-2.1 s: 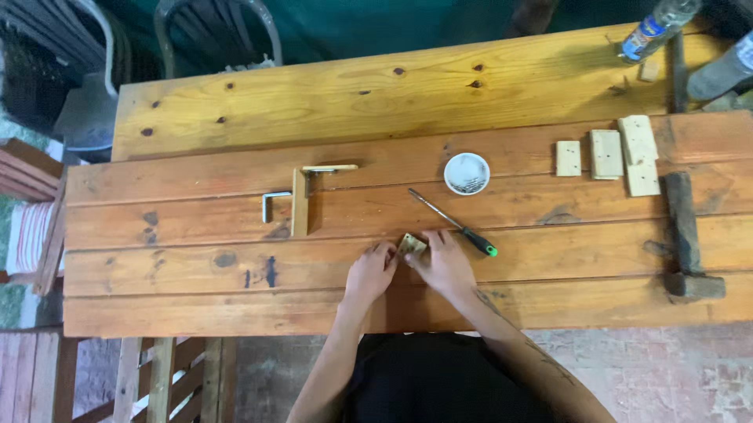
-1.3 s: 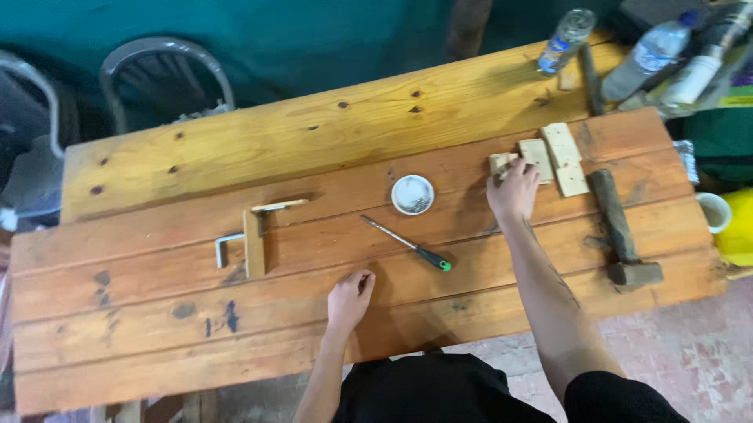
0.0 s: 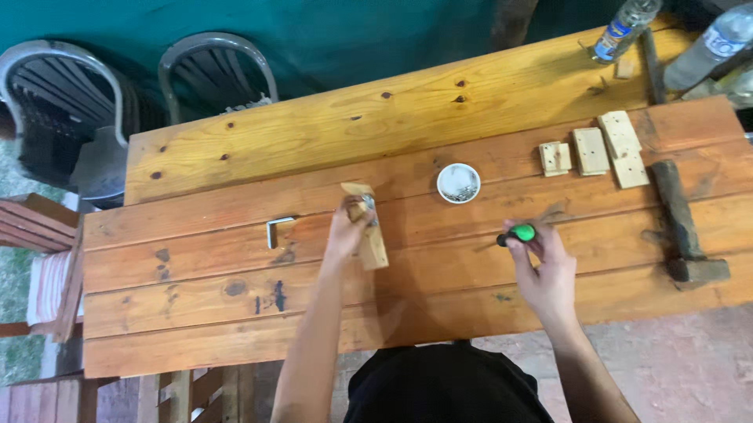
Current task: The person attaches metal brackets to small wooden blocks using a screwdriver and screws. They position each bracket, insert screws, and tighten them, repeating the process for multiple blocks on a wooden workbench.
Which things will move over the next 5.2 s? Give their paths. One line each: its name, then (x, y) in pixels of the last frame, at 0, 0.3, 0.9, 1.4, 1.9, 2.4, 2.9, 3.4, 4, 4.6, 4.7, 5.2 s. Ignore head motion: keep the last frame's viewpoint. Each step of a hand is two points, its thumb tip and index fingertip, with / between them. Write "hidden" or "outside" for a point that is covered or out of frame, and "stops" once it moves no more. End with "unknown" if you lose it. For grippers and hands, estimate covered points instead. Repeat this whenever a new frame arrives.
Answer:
screwdriver with black and green handle: (509, 237) (473, 236) (442, 236) (435, 242) (438, 246) (443, 249) (433, 243) (440, 246) (438, 245) (444, 236) stops
long wooden block with holes: (372, 239) (410, 261) (415, 261) stops
wooden block with metal bracket: (358, 190) (401, 221) (407, 220) stops
left hand: (375, 214)/(366, 202) (414, 234)/(402, 224) (417, 237)/(402, 229) (418, 234)/(404, 225) (416, 244)/(399, 233) stops
right hand: (513, 242)/(519, 227) (476, 237)/(484, 220) (442, 238)/(452, 224) (443, 245)/(456, 244) (438, 255)/(455, 235) (452, 256)/(448, 248) (427, 258)/(424, 232) (447, 243)/(465, 241) (452, 263)/(438, 260) (445, 239)/(459, 221) (443, 239)/(457, 224) (447, 241)/(463, 229)

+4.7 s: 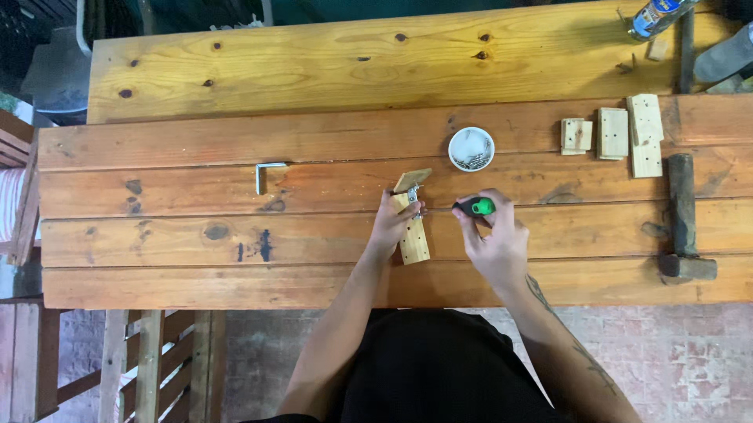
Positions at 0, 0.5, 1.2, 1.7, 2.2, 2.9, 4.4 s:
screwdriver with black and green handle: (462, 207) (464, 212) (458, 217) (450, 215) (450, 225) (461, 221) (449, 217)
right hand: (460, 208)/(480, 195) (463, 212)/(485, 201) (464, 207)/(494, 223) (450, 220)/(448, 208) (445, 232)/(457, 214) (458, 221)/(478, 219) (457, 227)/(454, 219)

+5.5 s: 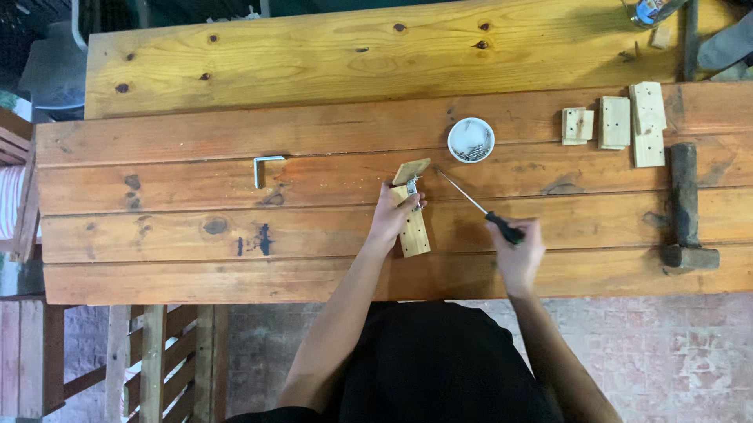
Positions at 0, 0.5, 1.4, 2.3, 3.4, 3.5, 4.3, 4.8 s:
screwdriver with black and green handle: (486, 214) (475, 212) (468, 211) (457, 200) (436, 192) stops
left hand: (417, 195)/(401, 183) (418, 194)/(402, 184) (423, 199)/(416, 195) stops
right hand: (489, 225)/(510, 228) (415, 213)/(423, 206) (469, 227)/(485, 216) (458, 198)/(476, 184) (431, 215)/(429, 185) (436, 198)/(438, 170) (446, 216)/(446, 197) (450, 205)/(444, 202)

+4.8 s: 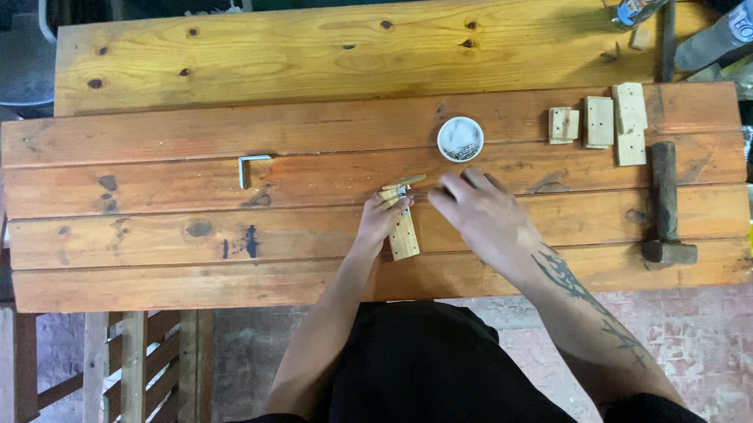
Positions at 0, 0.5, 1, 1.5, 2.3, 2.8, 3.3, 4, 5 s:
screwdriver with black and green handle: (435, 194) (449, 190) (442, 189) (445, 190) (446, 196) (438, 196) (440, 194) (436, 191) (503, 222)
right hand: (447, 206)/(441, 203) (454, 184)/(460, 170) (440, 206)/(435, 173) (440, 205)/(439, 174) (431, 186)/(451, 162) (445, 202)/(457, 194) (438, 177)/(476, 185) (449, 189)/(444, 184) (515, 231)/(519, 216)

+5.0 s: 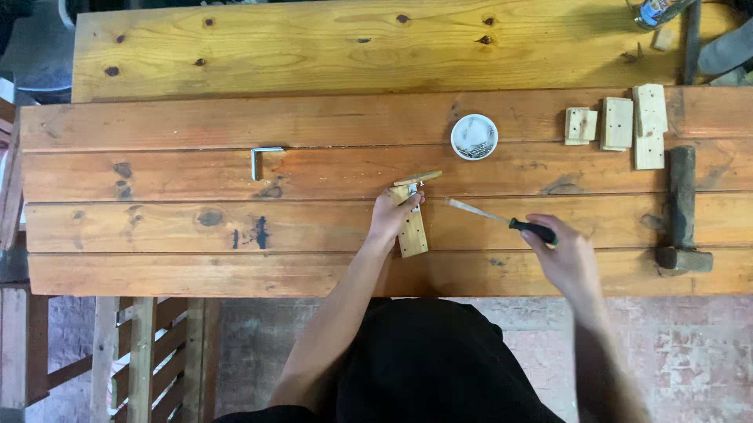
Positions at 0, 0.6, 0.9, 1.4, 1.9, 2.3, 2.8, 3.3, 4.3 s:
screwdriver with black and green handle: (511, 222) (503, 195) (503, 195) (503, 195) (503, 195) (503, 195) (503, 195) (494, 187) (475, 192)
long wooden block with holes: (411, 227) (415, 234) (413, 231) (412, 233) (418, 236) (413, 220) (544, 124) (543, 131) (543, 131)
wooden block with metal bracket: (416, 179) (416, 182) (418, 179) (418, 176) (425, 178) (371, 170) (367, 190) (402, 197) (407, 193)
left hand: (421, 196)/(418, 193) (421, 198)/(419, 201) (416, 198)/(410, 210) (425, 204)/(402, 188) (430, 203)/(423, 179) (380, 175)/(379, 174) (371, 184)/(361, 185) (407, 192)/(398, 186) (416, 188)/(403, 191)
right hand: (522, 232)/(526, 216) (411, 192)/(423, 194) (419, 194)/(424, 194) (430, 199)/(432, 184) (427, 192)/(436, 184) (401, 245)/(422, 207) (525, 148)/(544, 143) (499, 208)/(500, 192) (453, 197)/(464, 183)

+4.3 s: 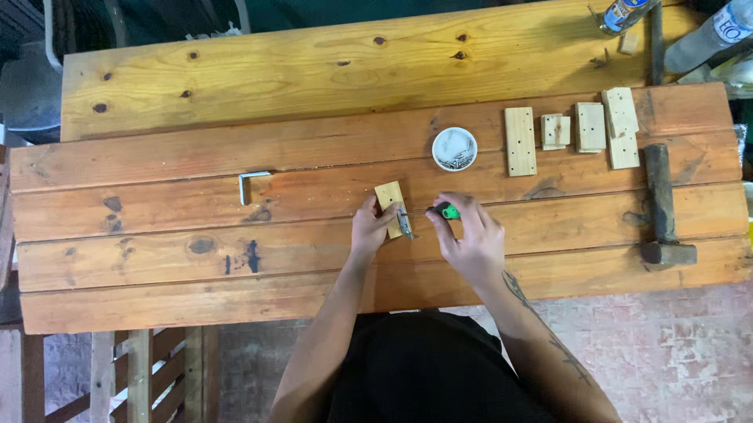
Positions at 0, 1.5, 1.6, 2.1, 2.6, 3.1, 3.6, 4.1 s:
screwdriver with black and green handle: (435, 210) (432, 211) (422, 211) (405, 211) (396, 210) (425, 200) (418, 207) (416, 211)
right hand: (429, 211)/(438, 197) (430, 202)/(459, 215) (427, 214)/(452, 213) (429, 214)/(435, 212) (408, 225)/(410, 210) (446, 224)/(430, 221) (436, 222)/(427, 200) (437, 213)/(427, 205)

